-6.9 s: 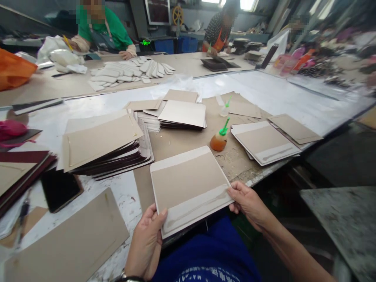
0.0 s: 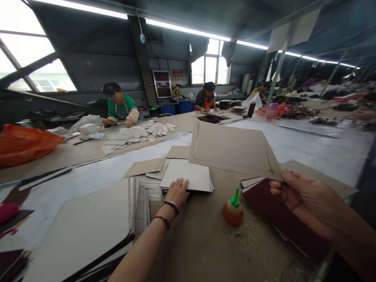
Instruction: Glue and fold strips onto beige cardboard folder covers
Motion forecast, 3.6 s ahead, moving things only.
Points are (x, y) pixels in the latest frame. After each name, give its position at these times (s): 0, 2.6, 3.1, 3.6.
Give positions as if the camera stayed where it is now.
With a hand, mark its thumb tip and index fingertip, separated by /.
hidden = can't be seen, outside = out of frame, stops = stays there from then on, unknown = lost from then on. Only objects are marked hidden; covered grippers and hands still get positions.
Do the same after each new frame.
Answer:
beige cardboard sheet: hidden (269, 159) (300, 156) (304, 171)
maroon folder cover with white inside: (187, 175) (188, 167) (188, 210) hidden
left hand: (188, 193)/(189, 182) (179, 176)/(180, 175) unknown

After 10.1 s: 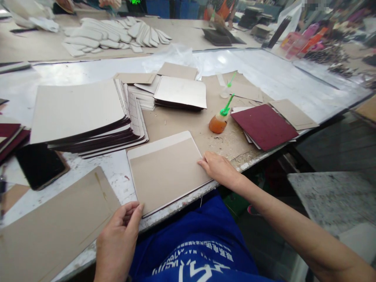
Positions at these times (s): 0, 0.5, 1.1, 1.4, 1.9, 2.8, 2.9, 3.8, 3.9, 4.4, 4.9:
left hand: (144, 206)/(140, 206) (143, 206)/(141, 206) (141, 205)/(142, 205) (141, 204)/(142, 206) (141, 203)/(142, 205) (144, 204)/(141, 206) (144, 203)/(141, 206) (143, 204)/(141, 207) (144, 203)/(140, 207) (144, 204)/(146, 193) (141, 205)/(148, 193)

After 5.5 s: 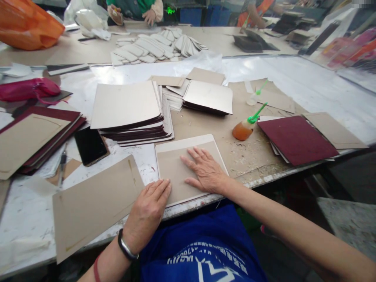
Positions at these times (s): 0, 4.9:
left hand: (165, 199)/(173, 188) (168, 143)/(177, 141)
right hand: (185, 181)/(182, 157) (185, 147)/(185, 148)

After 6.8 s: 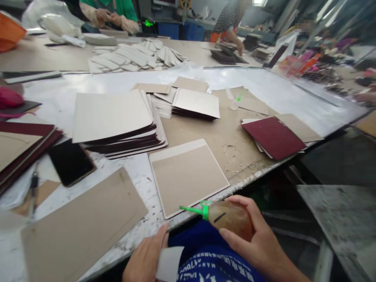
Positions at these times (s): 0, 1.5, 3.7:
glue bottle with green nozzle: (228, 219) (208, 214) (229, 137)
white strip: (169, 263) (173, 251) hidden
right hand: (222, 228)/(228, 202) (210, 227)/(213, 204) (225, 145)/(230, 135)

